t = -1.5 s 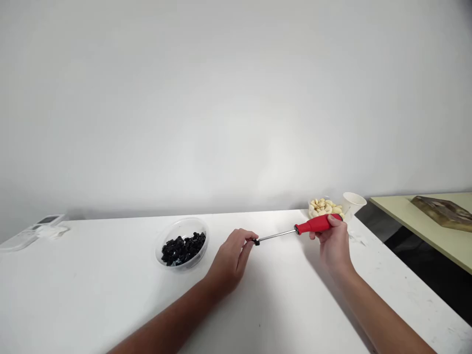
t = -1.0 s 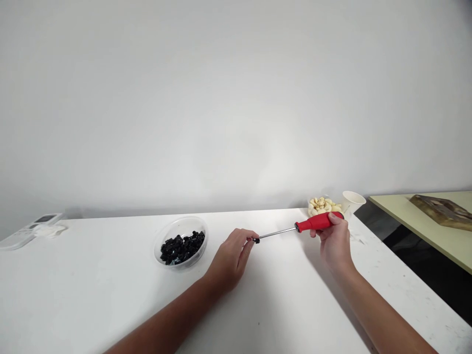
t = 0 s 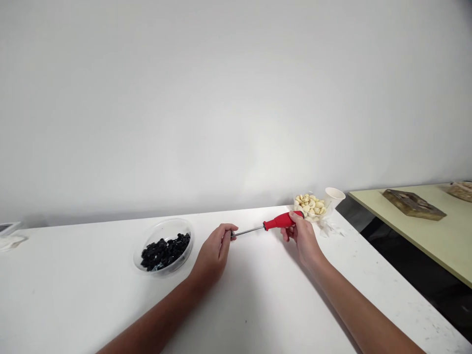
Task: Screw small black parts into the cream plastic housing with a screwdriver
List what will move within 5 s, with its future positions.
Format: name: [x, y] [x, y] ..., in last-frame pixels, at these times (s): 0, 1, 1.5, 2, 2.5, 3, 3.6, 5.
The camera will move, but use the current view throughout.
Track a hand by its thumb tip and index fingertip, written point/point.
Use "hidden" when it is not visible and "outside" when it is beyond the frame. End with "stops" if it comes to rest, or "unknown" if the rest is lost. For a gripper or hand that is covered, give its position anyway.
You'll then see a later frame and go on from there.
red-handled screwdriver: [271, 224] [277, 223] [278, 223] [281, 225] [281, 223] stops
small black part: [232, 234] [237, 234] [238, 235] [244, 247] [242, 239] stops
left hand: [230, 232]/[236, 232] [236, 238]/[242, 229] [238, 239]/[242, 231] [244, 249]/[244, 244] [241, 243]/[247, 236] [240, 242]/[245, 234] stops
right hand: [289, 212]/[284, 227] [297, 209]/[297, 227] [296, 209]/[291, 224] [300, 207]/[292, 219] [302, 208]/[295, 218] [305, 208]/[296, 215] stops

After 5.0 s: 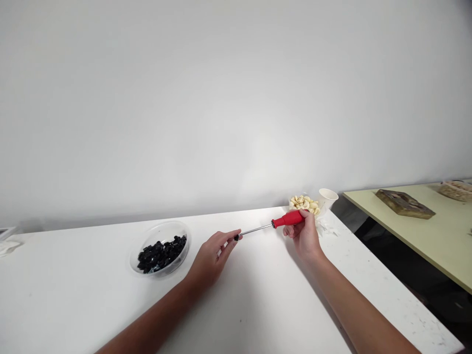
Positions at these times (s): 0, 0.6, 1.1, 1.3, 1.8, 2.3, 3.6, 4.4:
red-handled screwdriver: [278, 222] [276, 223] [276, 224] [277, 223] [277, 223] [275, 223] [268, 230] [267, 224]
small black part: [236, 238] [234, 236] [235, 237] [236, 237] [234, 236] [233, 234] [230, 244] [226, 234]
left hand: [234, 241]/[241, 233] [233, 239]/[240, 232] [233, 241]/[239, 232] [234, 240]/[239, 233] [233, 239]/[239, 232] [231, 237]/[236, 231] [230, 234]/[235, 241] [224, 230]/[228, 246]
right hand: [301, 211]/[292, 217] [299, 207]/[285, 217] [298, 211]/[293, 221] [299, 211]/[293, 220] [300, 212]/[292, 218] [300, 213]/[292, 218] [288, 210]/[286, 227] [291, 209]/[285, 221]

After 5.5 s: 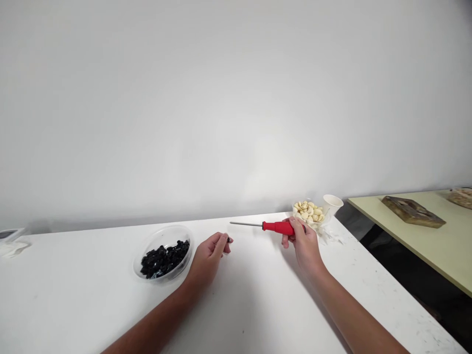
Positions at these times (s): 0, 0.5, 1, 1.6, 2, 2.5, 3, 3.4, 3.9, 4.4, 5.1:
red-handled screwdriver: [268, 226] [271, 233] [271, 233] [269, 237] [264, 236] [263, 238] [264, 238] [263, 235] [251, 249] stops
small black part: [229, 239] [227, 235] [228, 236] [226, 238] [220, 234] [218, 233] [218, 232] [218, 232] [222, 234] [237, 247] [214, 280]
left hand: [227, 235]/[229, 250] [225, 232]/[230, 243] [225, 234]/[231, 245] [224, 235]/[232, 242] [218, 231]/[226, 237] [216, 230]/[224, 235] [216, 229]/[224, 234] [216, 230]/[224, 234] [221, 231]/[228, 237] [234, 246]/[241, 253] [211, 289]/[218, 278]
right hand: [292, 217]/[286, 225] [293, 223]/[290, 229] [291, 225]/[288, 230] [293, 219]/[285, 231] [281, 232]/[279, 227] [276, 240]/[281, 223] [281, 229]/[279, 228] [279, 228]/[279, 226] [270, 242]/[270, 233] [264, 246]/[262, 245] [218, 275]/[226, 297]

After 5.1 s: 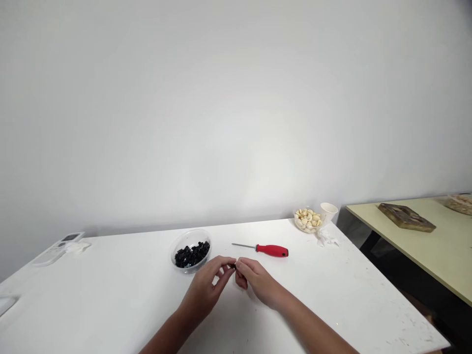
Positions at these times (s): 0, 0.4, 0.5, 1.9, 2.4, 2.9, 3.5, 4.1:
small black part: [233, 265] [234, 269] [234, 266] [233, 269] [237, 262] [235, 265] [232, 272] [214, 258]
left hand: [232, 272]/[236, 265] [232, 272]/[235, 275] [234, 271]/[233, 281] [233, 265]/[231, 276] unknown
right hand: [236, 262]/[242, 278] [237, 261]/[242, 277] [237, 262]/[241, 276] [237, 271]/[239, 275] [241, 264]/[242, 267] [238, 267]/[240, 271] [240, 267]/[237, 273] [223, 254]/[222, 262]

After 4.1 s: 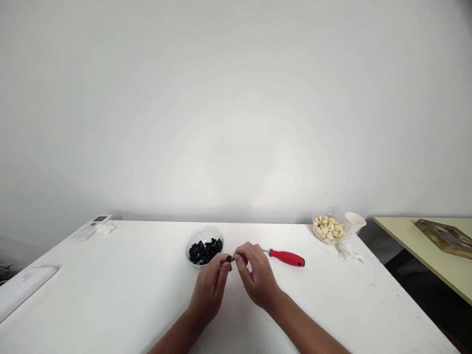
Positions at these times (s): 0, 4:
left hand: [227, 264]/[232, 263] [267, 288]/[265, 247]

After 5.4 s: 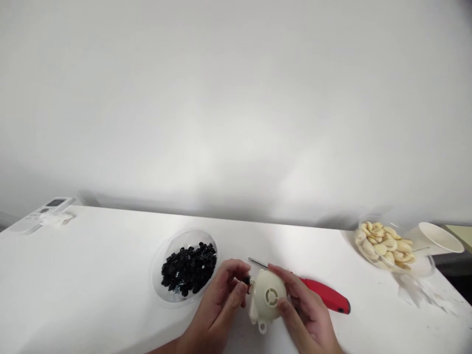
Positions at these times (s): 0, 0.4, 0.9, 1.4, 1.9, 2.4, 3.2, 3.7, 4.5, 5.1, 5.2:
red-handled screwdriver: [304, 284] [304, 284] [304, 284] [304, 284] [304, 284] [304, 284] [304, 284] [304, 284] [316, 263] [344, 248] [349, 242]
cream plastic housing: [267, 296] [269, 295] [264, 281] [263, 282] [265, 287] [270, 290] [268, 289] [266, 298] [295, 326] [303, 256] [303, 256]
left hand: [243, 283]/[248, 274] [244, 279]/[251, 283] [246, 272]/[247, 270] [245, 271]/[246, 276] [243, 276]/[244, 304] [254, 295]/[252, 319] [249, 290]/[244, 319] [250, 291]/[242, 308] [275, 323]/[268, 332] [267, 298]/[269, 270] [269, 301]/[271, 270]
right hand: [279, 301]/[273, 269] [284, 295]/[284, 286] [284, 288]/[282, 279] [287, 290]/[286, 275] [288, 292]/[282, 282] [295, 293]/[285, 294] [287, 304]/[281, 300] [297, 304]/[297, 319] [329, 282]/[322, 268] [361, 267]/[340, 261] [362, 262]/[342, 259]

